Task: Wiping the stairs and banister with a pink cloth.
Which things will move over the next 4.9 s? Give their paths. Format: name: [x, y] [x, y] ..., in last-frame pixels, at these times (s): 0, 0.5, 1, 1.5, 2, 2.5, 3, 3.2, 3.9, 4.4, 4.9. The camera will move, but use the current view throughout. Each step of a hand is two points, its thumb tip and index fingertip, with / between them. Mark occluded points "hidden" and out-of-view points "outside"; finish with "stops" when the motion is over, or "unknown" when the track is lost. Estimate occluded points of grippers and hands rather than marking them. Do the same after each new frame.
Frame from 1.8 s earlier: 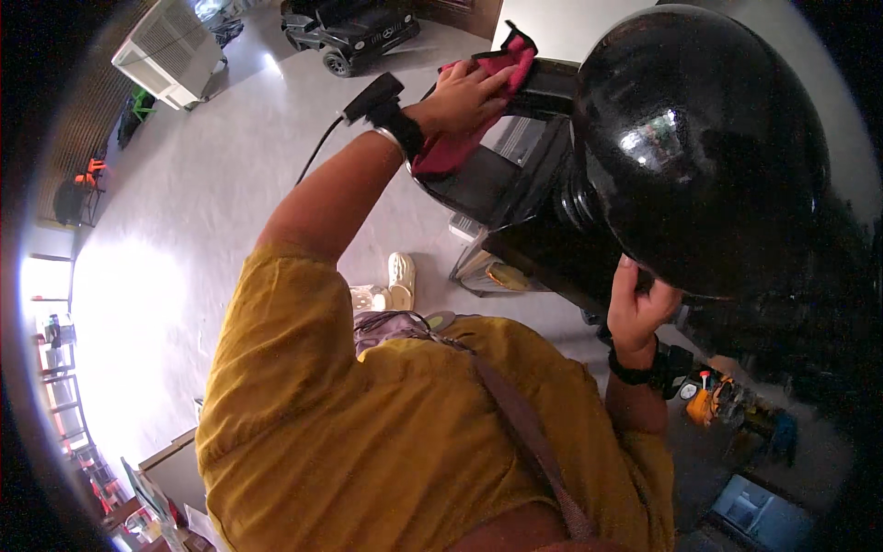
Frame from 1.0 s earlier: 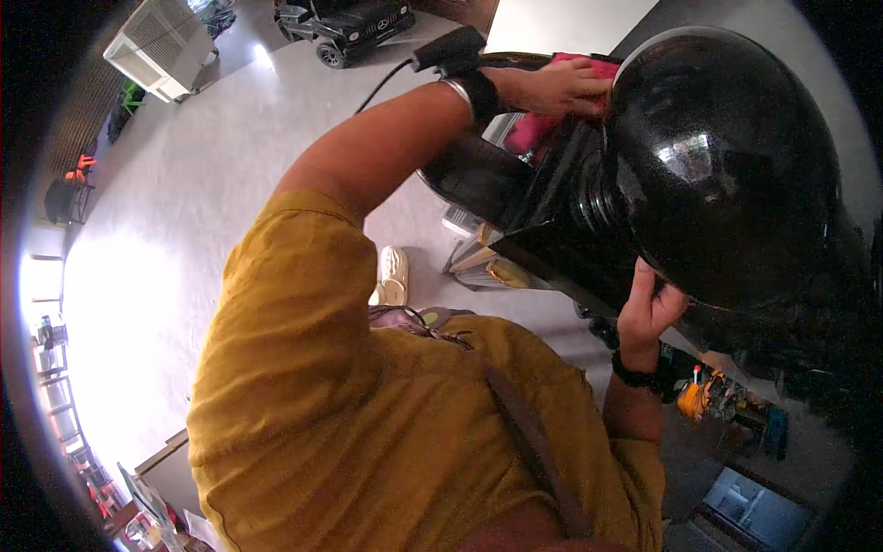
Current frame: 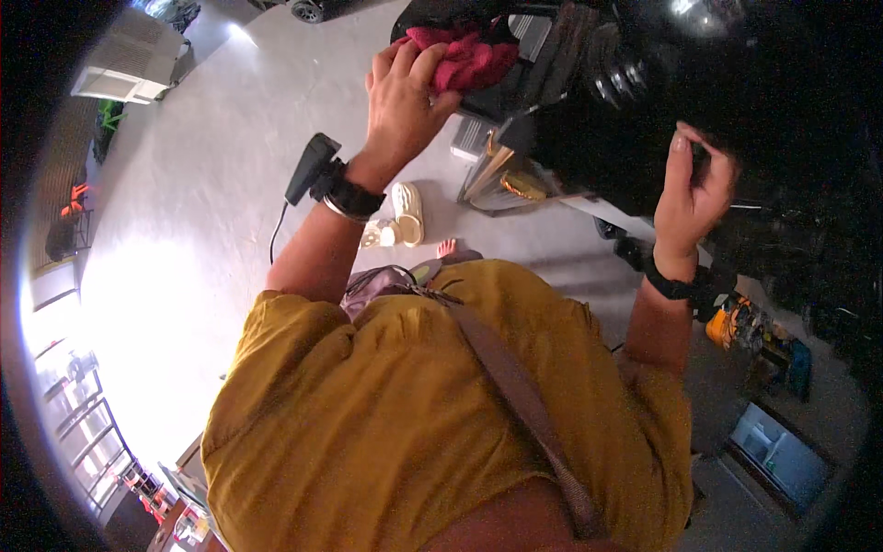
pink and grey cleaning cloth: [466, 58] [474, 134] [554, 185] [528, 194] [614, 195] [673, 288] [665, 146] [595, 142] [560, 206] [557, 156] [503, 216]
left hand: [446, 93]/[441, 50] [502, 149]/[472, 124] [552, 211]/[543, 191] [514, 185]/[475, 153] [620, 216]/[638, 211] [660, 285]/[672, 250] [598, 121]/[577, 58] [615, 145]/[582, 59] [629, 149]/[592, 60] [599, 182]/[648, 145] [582, 176]/[601, 115]
right hand: [674, 140]/[678, 129] [664, 141]/[676, 132] [694, 254]/[701, 252] [684, 285]/[685, 279] [665, 283]/[669, 268] [682, 257]/[673, 229] [632, 177]/[648, 147] [564, 158]/[573, 136] [529, 214]/[530, 203] [558, 151]/[543, 142] [500, 196]/[490, 190]

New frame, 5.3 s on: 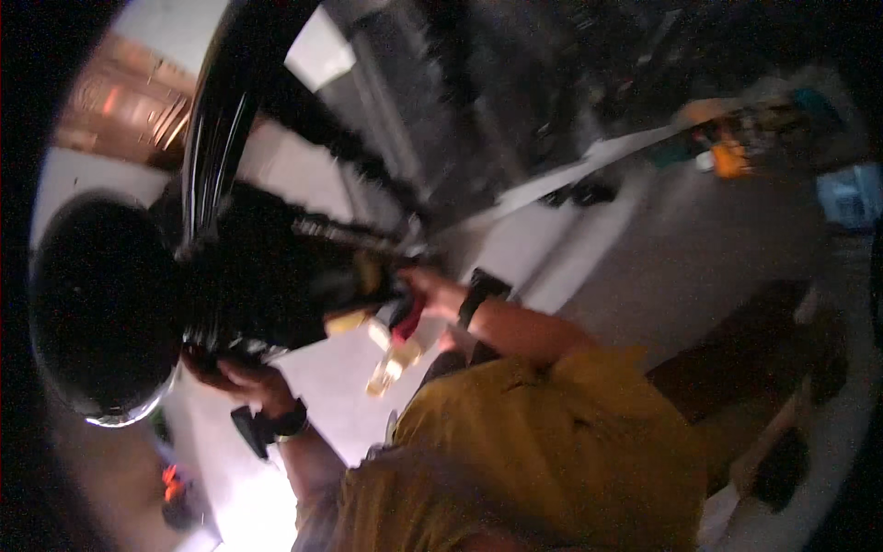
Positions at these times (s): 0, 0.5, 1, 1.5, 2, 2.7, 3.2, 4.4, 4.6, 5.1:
pink and grey cleaning cloth: [410, 301] [749, 163] [845, 200] hidden hidden [712, 37] hidden hidden hidden hidden
left hand: [217, 360]/[181, 345] [244, 355]/[208, 358] unknown
right hand: [392, 280]/[379, 282] [780, 144]/[756, 119] [846, 191]/[837, 179] unknown

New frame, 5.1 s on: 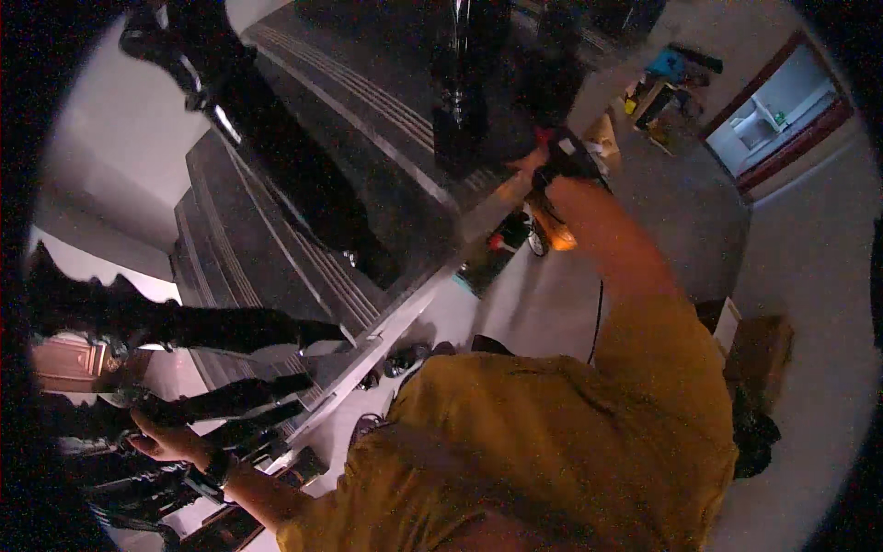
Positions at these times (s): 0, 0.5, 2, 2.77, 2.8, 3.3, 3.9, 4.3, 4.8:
pink and grey cleaning cloth: hidden hidden [544, 179] [490, 137] [490, 130] [496, 137] [503, 145] [583, 145] [590, 58]
left hand: [135, 415]/[126, 418] [139, 431]/[129, 430] [128, 426]/[126, 424] [137, 430]/[131, 420] [137, 428]/[129, 417] [136, 419]/[133, 415] [130, 419]/[128, 416] [137, 423]/[128, 418] [142, 436]/[126, 423]

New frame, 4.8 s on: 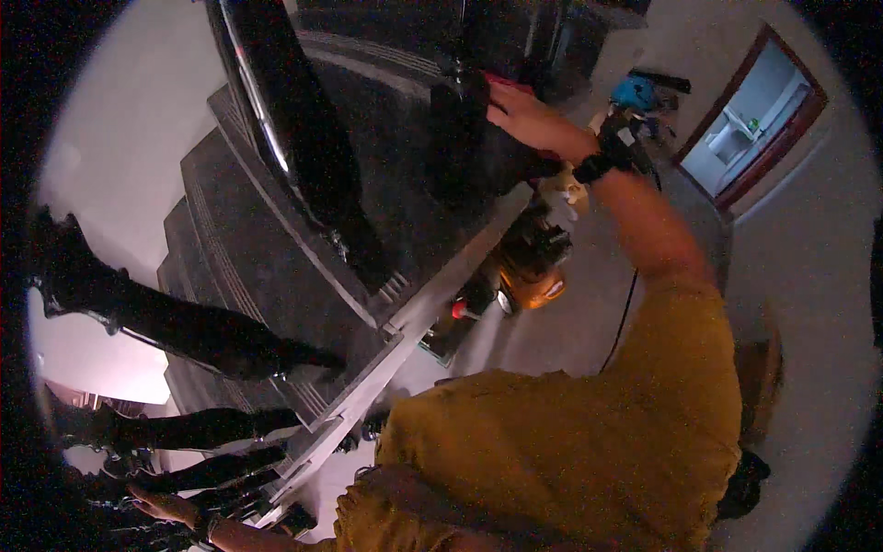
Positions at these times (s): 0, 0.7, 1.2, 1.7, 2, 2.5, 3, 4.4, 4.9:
pink and grey cleaning cloth: [513, 121] [452, 41] [380, 80] [493, 133] [578, 130] [460, 48] [487, 53] [553, 137] [524, 75]
left hand: [137, 498]/[123, 486] [143, 496]/[129, 492] [141, 495]/[130, 494] [140, 489]/[127, 481] [175, 515]/[161, 505] [282, 496]/[268, 485] [311, 456]/[300, 447] [336, 426]/[332, 424] [336, 446]/[334, 440]
right hand: [487, 111]/[481, 97] [453, 42]/[448, 35] [405, 95]/[388, 99] [489, 118]/[489, 104] [570, 96]/[572, 93] [486, 43]/[477, 36] [525, 72]/[513, 61] [547, 129]/[528, 115] [521, 99]/[509, 92]

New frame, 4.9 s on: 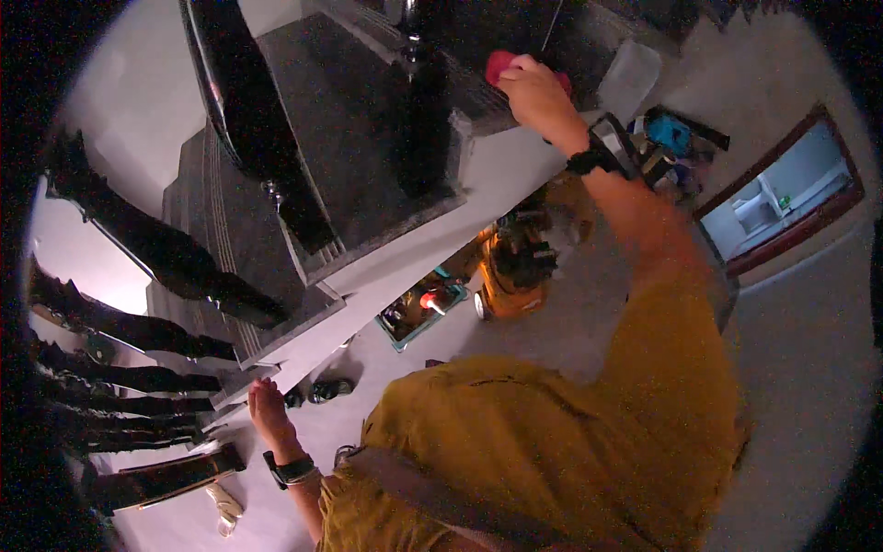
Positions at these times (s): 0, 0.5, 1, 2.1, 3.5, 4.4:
pink and grey cleaning cloth: [521, 75] [580, 142] [483, 171] [393, 220] [431, 134] [318, 263]
left hand: [258, 389]/[258, 383] [247, 397]/[248, 389] [261, 388]/[260, 381] [270, 384]/[270, 378] [262, 387]/[267, 382] [279, 392]/[281, 384]
right hand: [512, 98]/[503, 89] [584, 124]/[571, 109] [481, 179]/[469, 153] [386, 228]/[372, 205] [421, 147]/[404, 128] [302, 285]/[291, 269]

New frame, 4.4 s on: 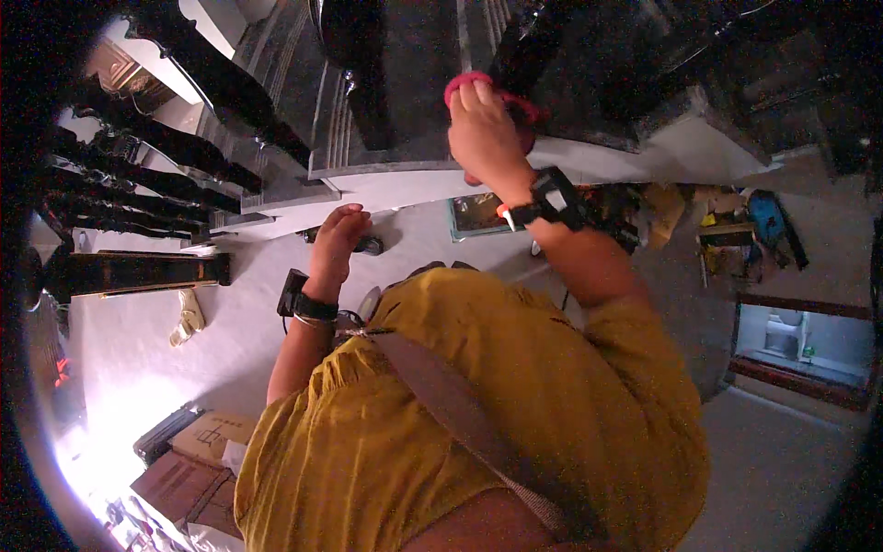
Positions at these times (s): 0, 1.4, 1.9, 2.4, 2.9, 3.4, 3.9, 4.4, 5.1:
pink and grey cleaning cloth: [488, 113] [564, 117] [602, 176] [599, 160] [600, 167] [602, 189] [593, 164] [578, 220] [591, 107]
left hand: [349, 219]/[354, 212] [286, 267]/[291, 260] [331, 241]/[333, 232] [349, 244]/[352, 237] [379, 234]/[384, 228] [379, 239]/[383, 233] [400, 238]/[404, 233] [402, 251]/[403, 246] [587, 54]/[594, 58]
right hand: [456, 123]/[454, 102] [553, 96]/[562, 91] [622, 148]/[634, 138] [617, 130]/[620, 117] [609, 138]/[631, 122] [613, 161]/[640, 138] [606, 117]/[623, 101] [593, 194]/[604, 174] [631, 226]/[652, 200]

